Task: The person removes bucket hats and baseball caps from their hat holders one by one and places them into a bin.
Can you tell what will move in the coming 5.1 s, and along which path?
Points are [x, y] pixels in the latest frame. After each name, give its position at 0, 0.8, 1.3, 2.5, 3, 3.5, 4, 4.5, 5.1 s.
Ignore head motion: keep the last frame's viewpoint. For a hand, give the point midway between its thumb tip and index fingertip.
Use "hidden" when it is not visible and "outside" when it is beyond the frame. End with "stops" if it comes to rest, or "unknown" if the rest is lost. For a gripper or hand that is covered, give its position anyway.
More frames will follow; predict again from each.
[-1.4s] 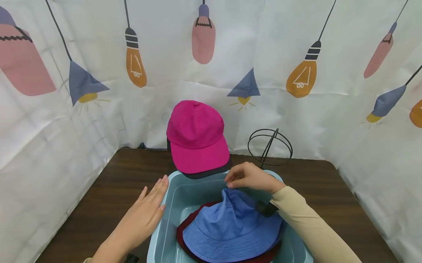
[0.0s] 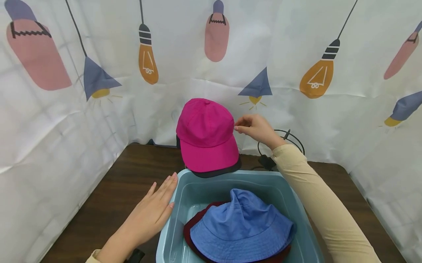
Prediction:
pink baseball cap: [207, 134] [207, 134] [207, 135] [207, 134] [208, 127] [211, 145] [212, 158] [212, 157] [224, 169]
right hand: [229, 128] [223, 117] [223, 117] [218, 115] [226, 110] [226, 123] [220, 132] [222, 130] [234, 136]

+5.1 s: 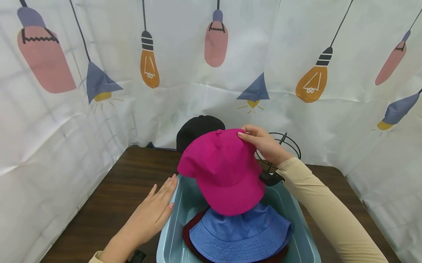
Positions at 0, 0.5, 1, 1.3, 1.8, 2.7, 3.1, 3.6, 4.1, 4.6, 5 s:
pink baseball cap: [224, 169] [235, 190] [241, 217] [237, 222] [229, 228] stops
right hand: [233, 138] [241, 154] [237, 178] [232, 189] [224, 198] [216, 201] [213, 201] [213, 201] [217, 199] [221, 192] [223, 188]

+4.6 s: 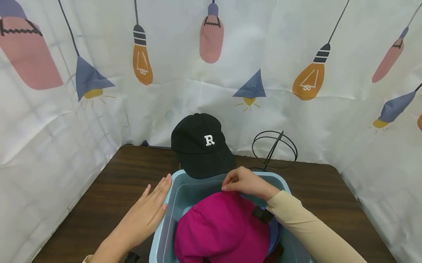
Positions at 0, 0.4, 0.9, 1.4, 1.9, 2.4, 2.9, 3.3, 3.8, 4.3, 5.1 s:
right hand: [216, 192] [219, 188] [220, 177] [219, 159] [214, 144] [212, 132] [208, 126] [207, 125] [211, 124] [210, 128] [208, 117]

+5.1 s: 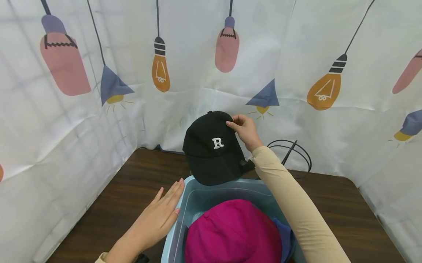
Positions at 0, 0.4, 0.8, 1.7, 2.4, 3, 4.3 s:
black baseball cap with white R: [212, 148] [215, 139] [217, 139] [225, 143] [248, 188] [249, 225] hidden
right hand: [222, 123] [225, 114] [228, 113] [241, 113] [257, 148] [243, 190] unknown

